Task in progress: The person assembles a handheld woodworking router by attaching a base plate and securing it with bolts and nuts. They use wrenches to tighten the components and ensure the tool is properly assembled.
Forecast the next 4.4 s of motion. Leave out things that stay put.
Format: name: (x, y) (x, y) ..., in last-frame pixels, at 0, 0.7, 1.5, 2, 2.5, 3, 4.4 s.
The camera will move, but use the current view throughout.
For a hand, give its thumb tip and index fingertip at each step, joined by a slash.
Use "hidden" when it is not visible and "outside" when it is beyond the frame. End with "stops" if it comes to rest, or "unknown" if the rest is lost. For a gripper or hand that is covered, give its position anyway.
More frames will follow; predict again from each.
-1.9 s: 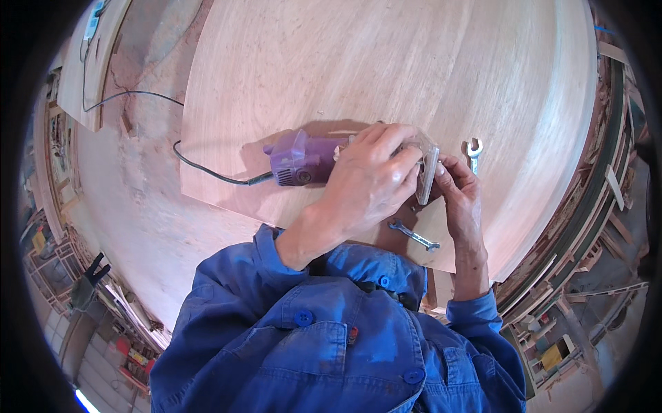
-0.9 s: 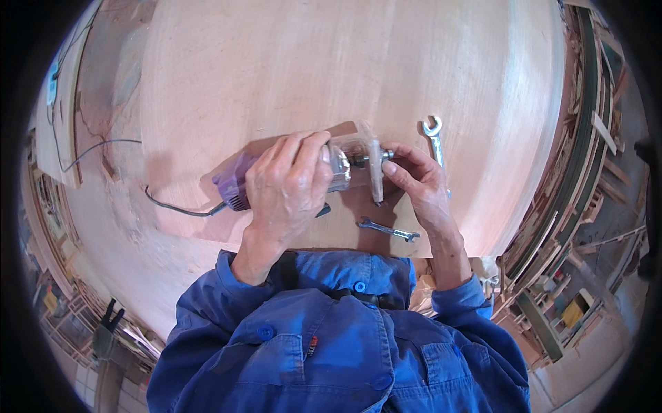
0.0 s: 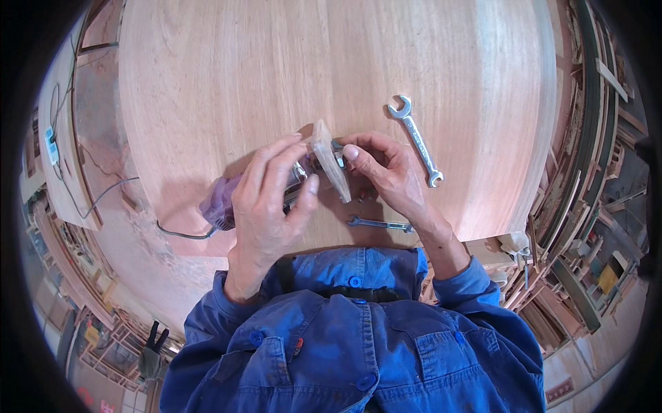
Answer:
left hand: (306, 175)/(298, 143) (310, 194)/(288, 136) (316, 194)/(298, 136) (319, 194)/(301, 136) (296, 205)/(271, 143) (264, 189)/(272, 172) (276, 183)/(272, 177)
right hand: (349, 150)/(343, 149) (373, 167)/(364, 157) (349, 143)/(348, 156) (359, 137)/(360, 152) (356, 138)/(353, 154) (318, 236)/(321, 243) (314, 200)/(289, 218)

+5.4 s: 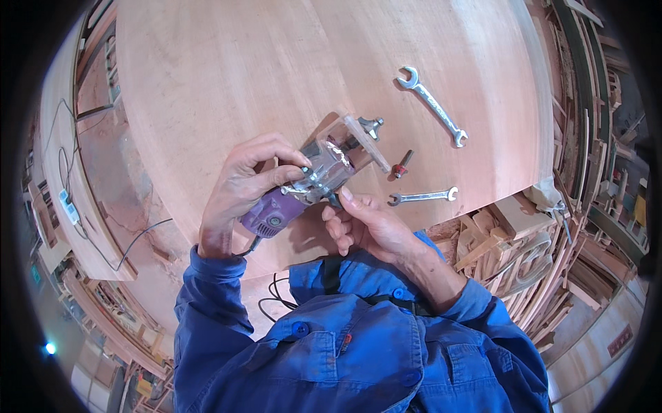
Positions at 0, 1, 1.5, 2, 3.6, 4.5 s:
clear plastic router base: (337, 160) (335, 157) (341, 155) (343, 155) stops
small metal nut: (306, 170) (227, 78) stops
left hand: (298, 174)/(302, 167) (279, 151)/(268, 127) (358, 181)/(324, 122) (352, 179)/(324, 123) (351, 162)/(343, 147) (346, 163)/(339, 141)
right hand: (347, 187)/(325, 218) (382, 193)/(382, 191) (361, 119)/(367, 140) (362, 123)/(378, 149) (364, 122)/(371, 149) (362, 122)/(365, 150)

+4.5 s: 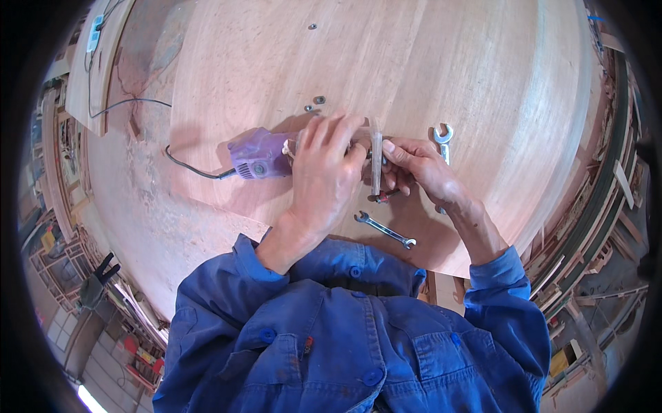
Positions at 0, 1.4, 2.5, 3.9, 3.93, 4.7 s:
small open-end wrench: (385, 229) (385, 229) (385, 229) (385, 229) (385, 229) (332, 248)
left hand: (350, 163)/(358, 142) (355, 159)/(362, 138) (351, 161)/(358, 137) (355, 153)/(361, 139) (354, 150)/(361, 137) (329, 238)/(353, 220)
right hand: (386, 141)/(372, 164) (388, 140)/(378, 166) (388, 138)/(383, 166) (442, 182)/(455, 175) (443, 182)/(456, 175) (343, 249)/(348, 243)

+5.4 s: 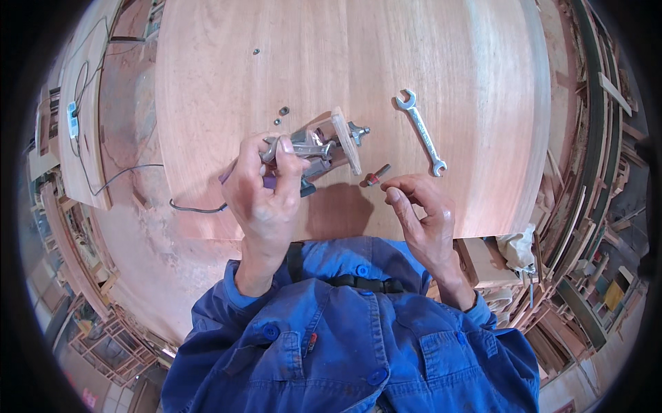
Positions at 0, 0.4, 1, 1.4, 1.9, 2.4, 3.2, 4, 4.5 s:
silver router bit: (357, 132) (357, 132) (357, 132) (357, 132) (357, 135) (357, 135) (355, 137) (359, 130) (409, 133)
small open-end wrench: (299, 150) (316, 152) (308, 155) (313, 163) (318, 171) (312, 168) (303, 160) (308, 151) (289, 177)
left hand: (283, 141)/(283, 141) (314, 150)/(310, 145) (315, 164)/(312, 149) (321, 163)/(317, 151) (329, 167)/(324, 152) (325, 166)/(318, 151) (319, 158)/(314, 147) (322, 152)/(315, 143) (327, 173)/(322, 165)
right hand: (392, 192)/(389, 184) (392, 169)/(389, 166) (400, 166)/(397, 163) (391, 149)/(385, 145) (362, 129)/(354, 137) (355, 131)/(350, 138) (354, 133)/(355, 148) (363, 132)/(359, 133) (420, 133)/(410, 127)

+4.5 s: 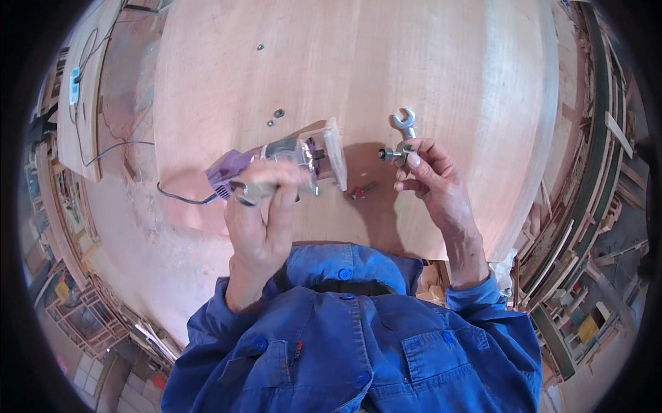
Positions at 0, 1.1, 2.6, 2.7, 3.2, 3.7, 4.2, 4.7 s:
purple trim router motor: (257, 163) (264, 165) (256, 168) (258, 166) (257, 170) (256, 173) (263, 177) (275, 181)
clear plastic router base: (306, 158) (303, 157) (413, 82) stops
silver router bit: (399, 156) hidden (407, 193) (403, 191) (339, 162) (334, 165) (340, 173) (350, 180)
small open-end wrench: (271, 189) (334, 215) stops
left hand: (310, 189)/(306, 180) (269, 185)/(263, 138) (267, 191)/(258, 141) (269, 190)/(261, 141) (267, 186)/(263, 145) (268, 189)/(264, 150) (275, 196)/(272, 155) (288, 200)/(284, 159)
right hand: (411, 155)/(403, 147) (336, 177)/(317, 124) (404, 199)/(412, 177) (391, 201)/(402, 177) (330, 172)/(335, 154) (328, 177)/(330, 157) (332, 189)/(335, 163) (338, 193)/(347, 167)

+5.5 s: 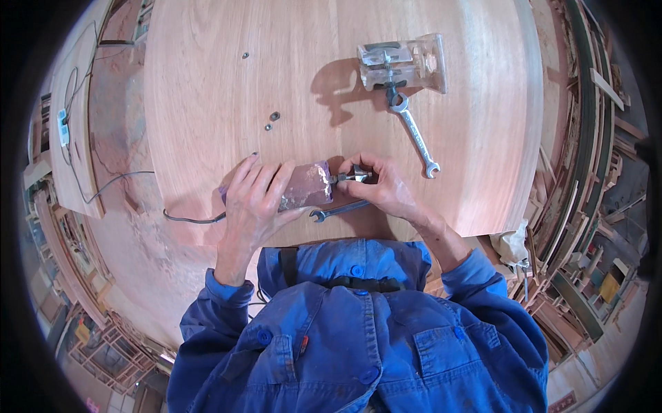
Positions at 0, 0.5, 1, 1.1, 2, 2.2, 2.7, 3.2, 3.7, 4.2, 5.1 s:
purple trim router motor: (281, 188) (282, 190) (280, 190) (282, 190) (281, 187) (279, 189) (281, 186) (279, 188) (275, 188) (271, 190) (291, 197)
silver router bit: (356, 174) (354, 176) (356, 175) (359, 173) (353, 175) (356, 175) (356, 176) (355, 174) (346, 165) (331, 162) (356, 166)
large open-end wrench: (416, 135) (416, 135) (416, 135) (416, 135) (416, 135) (416, 135) (416, 135) (416, 135) (415, 133) (409, 155) (454, 144)
left hand: (298, 204)/(291, 164) (298, 207)/(293, 166) (297, 208)/(289, 166) (297, 207)/(289, 166) (299, 205)/(288, 163) (299, 206)/(288, 163) (299, 205)/(288, 162) (297, 206)/(287, 162) (287, 205)/(273, 163) (287, 208)/(269, 167) (312, 220)/(292, 175)
right hand: (342, 186)/(343, 177) (338, 174)/(344, 190) (337, 177)/(343, 184) (337, 174)/(343, 182) (335, 179)/(341, 171) (337, 189)/(340, 174) (334, 181)/(343, 176) (333, 180)/(340, 170) (414, 150)/(430, 140) (416, 184)/(409, 173) (404, 183)/(406, 155)

